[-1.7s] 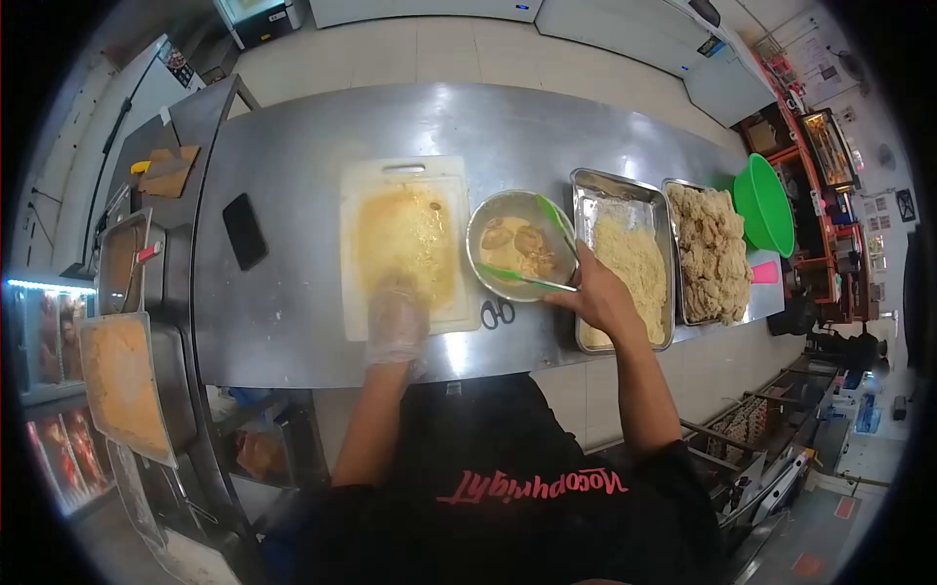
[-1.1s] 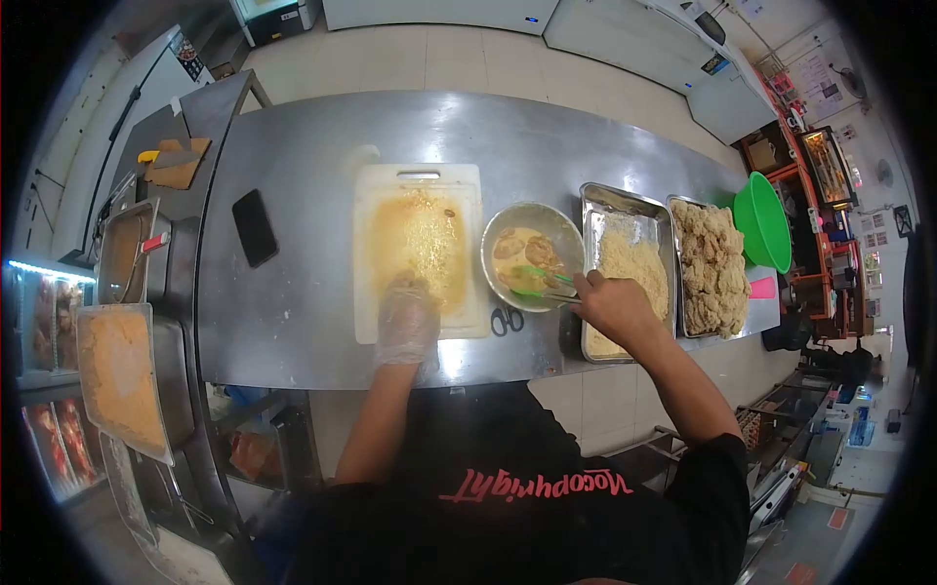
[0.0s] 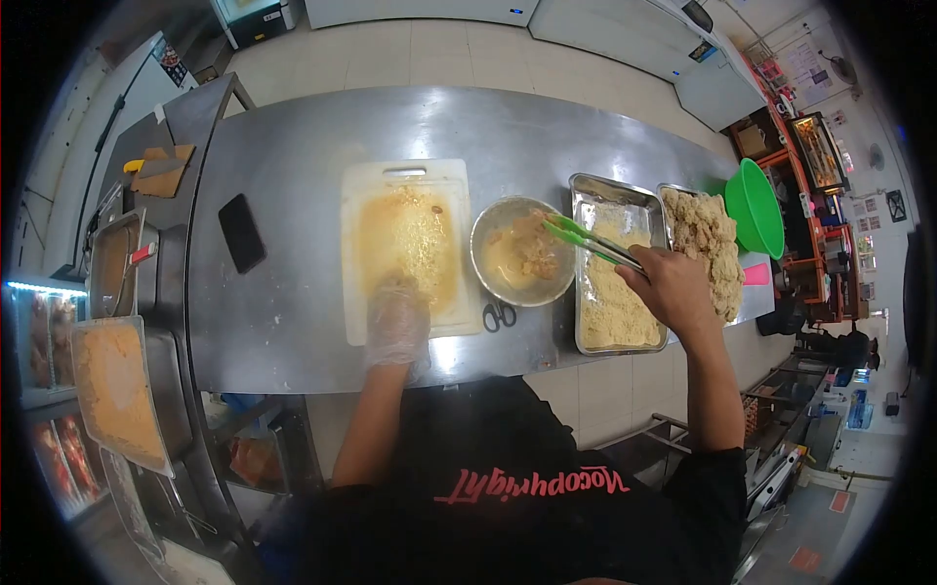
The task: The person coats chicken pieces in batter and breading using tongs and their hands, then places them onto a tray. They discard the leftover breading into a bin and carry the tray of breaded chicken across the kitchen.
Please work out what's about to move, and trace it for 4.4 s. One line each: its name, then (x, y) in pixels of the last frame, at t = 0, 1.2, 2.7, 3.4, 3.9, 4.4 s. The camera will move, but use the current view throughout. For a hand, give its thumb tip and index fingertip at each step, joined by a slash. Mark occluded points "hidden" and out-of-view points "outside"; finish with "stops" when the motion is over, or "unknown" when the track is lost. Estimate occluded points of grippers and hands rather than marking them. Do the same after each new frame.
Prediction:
green-tipped metal tongs: (594, 244) (650, 251) (591, 272) (703, 289) (676, 309) (552, 277)
battered chicken piece: (530, 230) (554, 248) (525, 248) (636, 261) (631, 315) (631, 315)
right hand: (624, 270)/(642, 266) (677, 277)/(685, 276) (611, 299)/(626, 297) (726, 324)/(732, 320) (683, 341)/(700, 335) (560, 312)/(590, 292)

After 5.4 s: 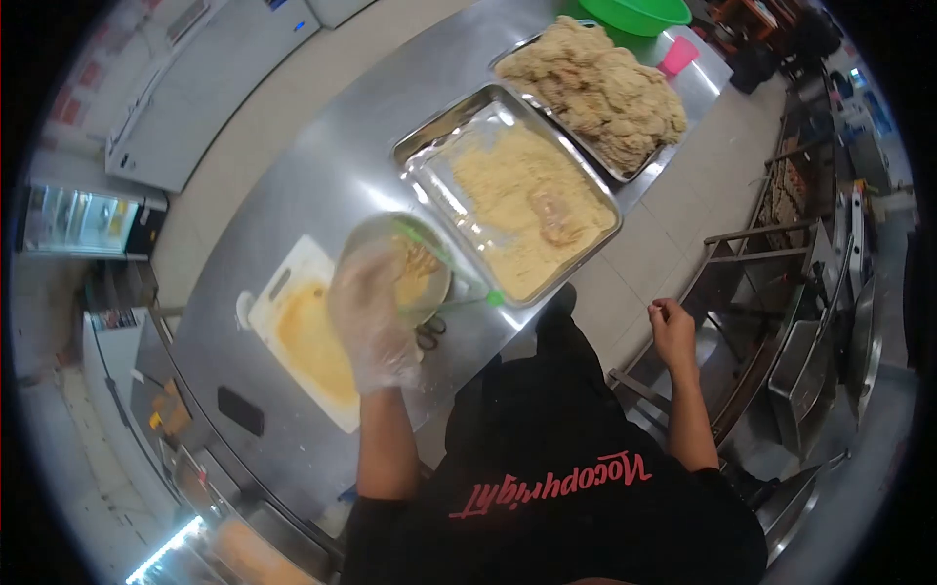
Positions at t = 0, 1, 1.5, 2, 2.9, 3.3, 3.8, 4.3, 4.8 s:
battered chicken piece: (553, 215) (553, 215) (553, 215) (553, 215) (559, 206) (567, 203) (577, 200) (588, 196) (569, 187)
left hand: (392, 267)/(384, 252) (541, 141)/(542, 131) (491, 197)/(484, 185) (520, 255)/(519, 198) (567, 201)/(566, 191) (551, 165)/(544, 135) (509, 158)/(510, 147) (602, 219)/(618, 193) (588, 209)/(593, 199)
right hand: (653, 308)/(658, 305) (698, 322)/(693, 327) (666, 341)/(664, 345) (667, 339)/(666, 344) (666, 338)/(663, 342) (662, 345)/(661, 348) (655, 358)/(652, 361) (659, 353)/(658, 357) (662, 355)/(661, 360)

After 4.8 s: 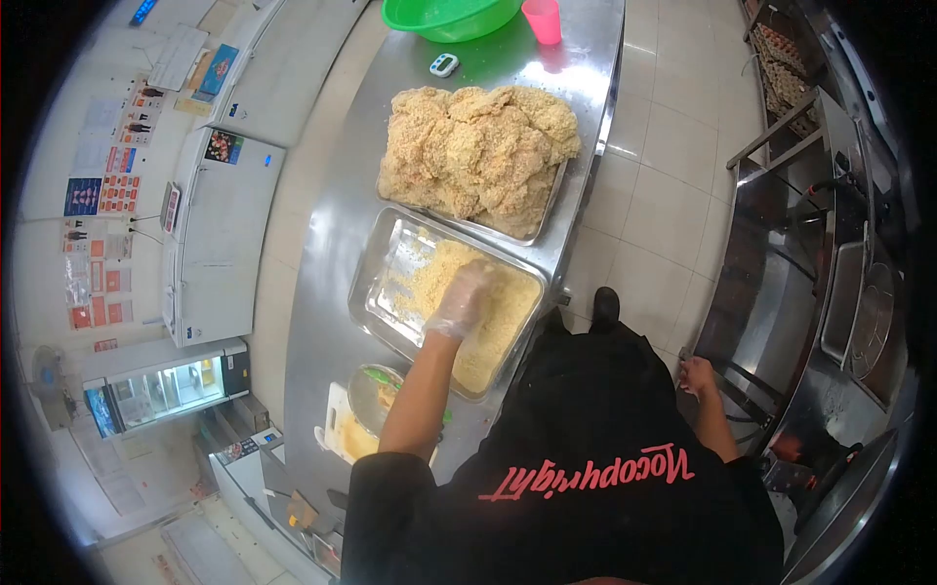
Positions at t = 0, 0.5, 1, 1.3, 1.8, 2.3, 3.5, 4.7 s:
battered chicken piece: (474, 285) (448, 289) hidden hidden hidden hidden (450, 306) (439, 288)
left hand: (500, 297)/(503, 282) (462, 289)/(444, 271) (464, 254)/(429, 237) (449, 242)/(419, 230) (456, 257)/(434, 244) (440, 257)/(431, 256) (460, 304)/(456, 301) (452, 296)/(438, 287)
right hand: (683, 360)/(683, 366) (684, 357)/(683, 361) (679, 406)/(680, 408) (675, 385)/(674, 388) (665, 366)/(668, 363) (660, 388)/(662, 369) (669, 349)/(668, 354) (669, 346)/(667, 351)

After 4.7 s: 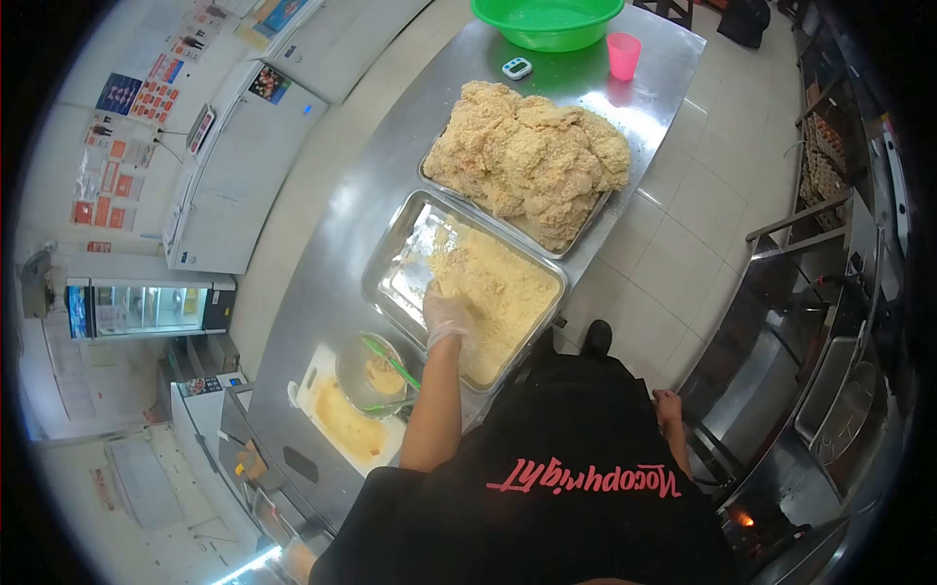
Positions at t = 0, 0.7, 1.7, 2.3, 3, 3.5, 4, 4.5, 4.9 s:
battered chicken piece: (460, 276) (454, 246) (446, 235) (448, 265) (445, 281) (410, 271) (408, 189) (451, 121) (445, 130)
left hand: (471, 287)/(458, 275) (478, 231)/(443, 220) (460, 214)/(433, 211) (452, 265)/(452, 259) (436, 289)/(425, 273) (405, 273)/(393, 253) (394, 168)/(386, 151) (452, 107)/(440, 105) (449, 120)/(447, 119)
right hand: (655, 389)/(651, 393) (657, 417)/(653, 422) (655, 412)/(653, 415) (654, 408)/(652, 410) (651, 404)/(651, 403) (644, 403)/(646, 400) (641, 397)/(644, 393) (640, 392)/(644, 387) (646, 393)/(650, 386)

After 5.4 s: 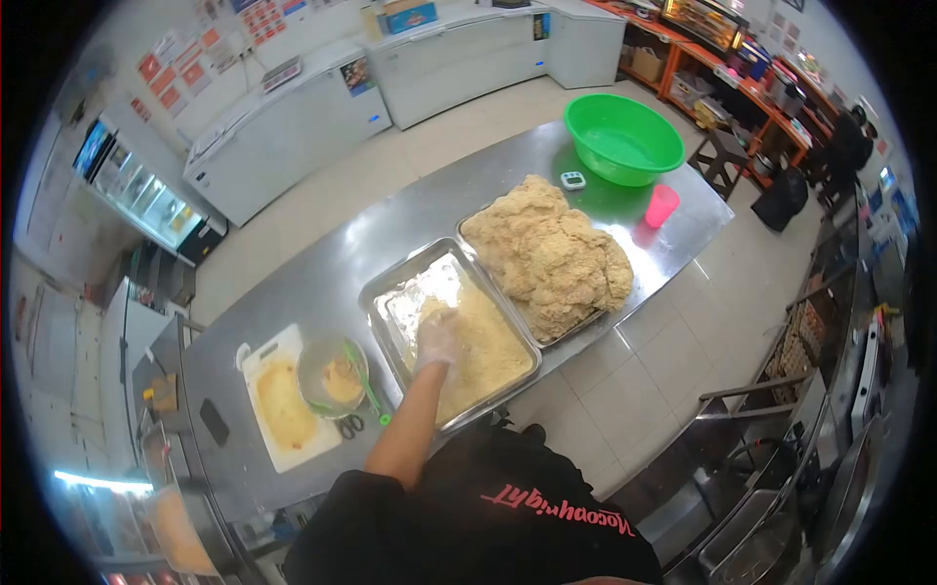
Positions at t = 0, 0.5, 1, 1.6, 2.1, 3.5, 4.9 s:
green-tipped metal tongs: (356, 392) (356, 392) (340, 391) (324, 380) (311, 389) (312, 366) (322, 396)
battered chicken piece: (343, 374) (343, 374) (343, 374) (329, 375) (317, 383) (327, 349) (335, 372)
left hand: (453, 315)/(450, 308) (339, 388)/(332, 384) (285, 420)/(278, 409) (292, 417)/(288, 407) stops
right hand: (573, 499)/(578, 490) (564, 430)/(566, 431) (349, 410)/(360, 368) (334, 397)/(339, 384) (315, 399)/(325, 391) (315, 384)/(333, 376) (329, 417)/(344, 412)

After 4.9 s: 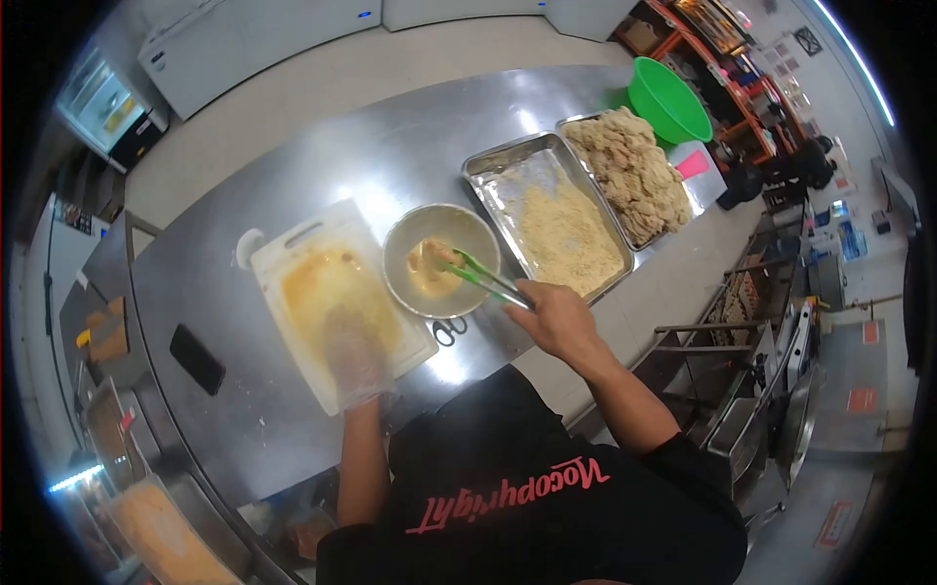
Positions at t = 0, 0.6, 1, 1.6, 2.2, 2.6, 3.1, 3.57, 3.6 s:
green-tipped metal tongs: (489, 281) (539, 263) (589, 244) (611, 263) (461, 273) (465, 279) (390, 329) (381, 304) (381, 304)
battered chicken piece: (439, 257) (483, 246) (546, 223) (558, 259) stops
left hand: (366, 331)/(355, 315) (368, 335)/(356, 315) (365, 333)/(356, 316) (366, 332)/(356, 314) (371, 331)/(358, 319) (369, 327)/(357, 323) (285, 374)/(277, 371) (279, 379)/(274, 370) (287, 366)/(282, 356)
right hand: (510, 307)/(522, 299) (571, 291)/(576, 281) (614, 266)/(618, 254) (632, 289)/(642, 270) (482, 303)/(504, 277) (490, 314)/(507, 272) (427, 363)/(432, 299) (468, 369)/(479, 349) (483, 363)/(493, 347)

